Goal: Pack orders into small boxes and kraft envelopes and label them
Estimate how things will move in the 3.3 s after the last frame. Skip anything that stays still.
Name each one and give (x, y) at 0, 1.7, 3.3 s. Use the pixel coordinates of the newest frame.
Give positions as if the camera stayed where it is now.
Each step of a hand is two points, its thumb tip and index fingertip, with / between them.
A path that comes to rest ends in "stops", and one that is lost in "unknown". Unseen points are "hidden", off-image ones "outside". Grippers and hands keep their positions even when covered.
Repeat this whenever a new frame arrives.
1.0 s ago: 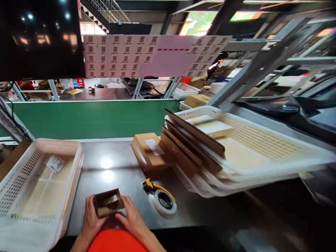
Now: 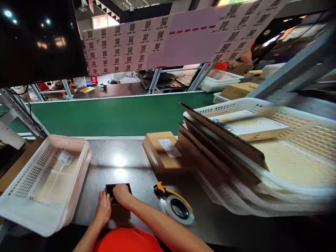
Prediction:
yellow tape dispenser with tape roll: (175, 204) (174, 208) (131, 198)
right hand: (111, 194)/(113, 191) (185, 210)/(181, 203) (146, 211)/(133, 196)

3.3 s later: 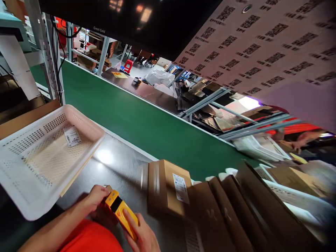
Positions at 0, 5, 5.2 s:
small brown cardboard box: (107, 212) (103, 188) (103, 188)
yellow tape dispenser with tape roll: (122, 212) outside outside
white shipping label: (72, 136) (112, 238) outside
left hand: (112, 191)/(109, 195) (112, 215)/(108, 208) (124, 224)/(118, 211)
right hand: (129, 230)/(123, 210) (123, 218)/(120, 201) (123, 219)/(121, 210)

